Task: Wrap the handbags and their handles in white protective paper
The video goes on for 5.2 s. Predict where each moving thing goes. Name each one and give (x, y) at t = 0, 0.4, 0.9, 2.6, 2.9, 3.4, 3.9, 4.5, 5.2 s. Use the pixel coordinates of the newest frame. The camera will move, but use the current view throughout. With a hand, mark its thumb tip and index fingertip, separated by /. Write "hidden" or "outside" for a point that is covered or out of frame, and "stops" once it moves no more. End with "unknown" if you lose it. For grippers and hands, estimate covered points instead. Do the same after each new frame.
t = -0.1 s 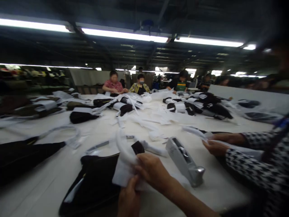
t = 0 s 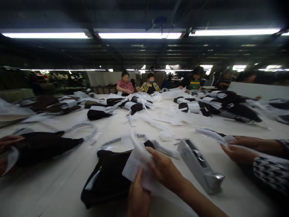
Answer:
black handbag with gold logo: (114, 172) (114, 172) (114, 172) (114, 172) (114, 172) (128, 168) (128, 164) (127, 160) (129, 156)
white protective paper sheet: (142, 172) (139, 171) (137, 167) outside (128, 205) (132, 195) (132, 190) (134, 173) (135, 169)
white flexible foam tube: (142, 151) (150, 143) (148, 177) outside (130, 203) (133, 195) (133, 190) (133, 172) (135, 168)
left hand: (141, 168)/(143, 161) (122, 163)/(129, 156) (132, 167)/(133, 159) outside (116, 212)/(119, 211) (125, 195)/(129, 192) (125, 189)/(130, 183) (124, 174)/(128, 170) (128, 172)/(133, 167)
right hand: (151, 164)/(146, 150) (161, 159)/(159, 152) (155, 181)/(149, 171) outside (142, 199)/(140, 200) (142, 192)/(138, 192) (141, 183)/(136, 182) (146, 197)/(146, 195) (133, 170)/(137, 168)

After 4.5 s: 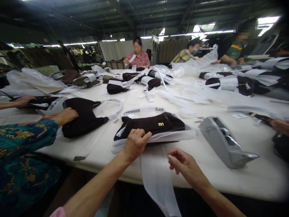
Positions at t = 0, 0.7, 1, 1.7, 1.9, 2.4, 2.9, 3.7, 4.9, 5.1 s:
black handbag with gold logo: (150, 127) (153, 123) (153, 120) (151, 121) (150, 121) (148, 125) (150, 132) (148, 133) (145, 139) (144, 140)
long white paper strip: (157, 175) (157, 175) (157, 175) (157, 175) (157, 175) (157, 175) (157, 175) (160, 165) (149, 182) (149, 182)
white protective paper sheet: (158, 137) (157, 135) (157, 131) (156, 133) (154, 134) (154, 145) (157, 145) (154, 157) (157, 159) (156, 161)
white flexible foam tube: (156, 137) (156, 135) (156, 131) (155, 133) (154, 134) (154, 145) hidden hidden hidden hidden
left hand: (147, 137)/(151, 135) (151, 137)/(155, 134) (149, 132)/(153, 130) (145, 135)/(151, 131) (146, 135)/(153, 131) (148, 145)/(153, 143) (148, 147)/(155, 145) (146, 157)/(152, 154) stops
right hand: (169, 156)/(168, 155) (154, 136)/(157, 136) (153, 133)/(157, 132) (158, 147)/(160, 138) (165, 137)/(161, 128) (167, 141)/(161, 139) (180, 203)/(168, 183) (167, 177)/(160, 178) (171, 158)/(160, 135) (197, 194)/(181, 144)

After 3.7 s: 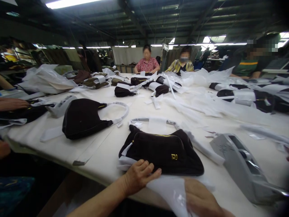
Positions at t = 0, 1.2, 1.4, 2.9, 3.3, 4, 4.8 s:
long white paper strip: (171, 193) outside outside (159, 153) (160, 150) (162, 144) (158, 145)
white protective paper sheet: (160, 177) (164, 180) (164, 182) (155, 174) (154, 170) (158, 170) (152, 170)
left hand: (152, 175)/(159, 173) (153, 176)/(159, 174) (152, 176)/(159, 174) (151, 168)/(147, 174) (149, 158)/(147, 165) (150, 154)/(146, 162) (147, 155)/(146, 163)
right hand: outside/(171, 211) (192, 195)/(176, 158) outside/(201, 171) (167, 148)/(167, 152) (163, 142)/(168, 146) (176, 133)/(183, 124) (164, 132)/(165, 136)

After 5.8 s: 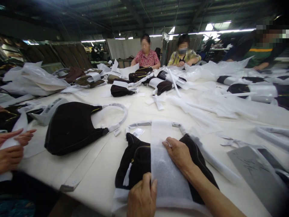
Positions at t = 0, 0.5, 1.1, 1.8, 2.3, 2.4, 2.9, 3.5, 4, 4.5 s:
black handbag with gold logo: (163, 168) (165, 170) (165, 167) (165, 171) (166, 174) (165, 173) (163, 167) stops
long white paper strip: (167, 168) (168, 171) (174, 169) (174, 179) (173, 180) (172, 179) (177, 176) (176, 166) (172, 173) (174, 170)
white protective paper sheet: (163, 204) (164, 206) (173, 205) (171, 212) (170, 215) (168, 213) hidden hidden hidden hidden
left hand: (154, 183)/(153, 179) (152, 214)/(157, 195) (181, 171)/(177, 149) (181, 169)/(179, 152) (185, 168)/(179, 150) (185, 165)/(179, 149) (183, 161)/(179, 149) (182, 162)/(177, 148) (184, 163)/(173, 150) (183, 159)/(172, 150)
right hand: (165, 142)/(168, 147) (167, 144)/(169, 148) (174, 144)/(172, 139) (203, 208)/(195, 206) outside/(194, 211) outside/(192, 211) (197, 140)/(190, 135) (175, 116)/(172, 117) (177, 143)/(174, 147) (167, 118)/(167, 118)

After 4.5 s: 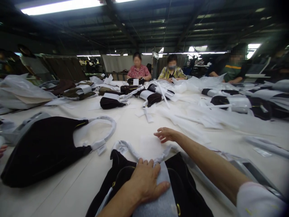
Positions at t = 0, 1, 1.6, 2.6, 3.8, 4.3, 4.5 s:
long white paper strip: (160, 199) (161, 195) (162, 187) (153, 205) (146, 199) (146, 216) (149, 214)
left hand: (169, 184)/(159, 171) (164, 182)/(164, 177) (156, 175)/(159, 167) (152, 182)/(161, 174) (137, 176)/(140, 174) (131, 179)/(134, 170) outside/(146, 214)
right hand: (154, 133)/(155, 132) (153, 171)/(148, 152) (161, 171)/(153, 158) (156, 189)/(146, 174) outside/(139, 208) outside outside

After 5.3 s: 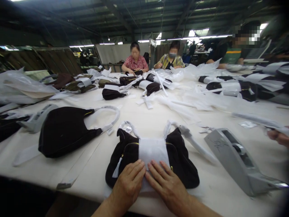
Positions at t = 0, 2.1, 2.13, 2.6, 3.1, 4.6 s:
piece of clear tape: hidden hidden hidden hidden (284, 179) (161, 157)
left hand: (139, 177)/(148, 169) (165, 169)/(169, 151) (165, 168)/(170, 151) (165, 168)/(168, 154) (162, 167)/(166, 154) (164, 178)/(164, 155)
right hand: (156, 184)/(146, 174) (164, 133)/(162, 130) (166, 133)/(163, 129) (278, 162)/(272, 164) outside (162, 156)/(168, 164)

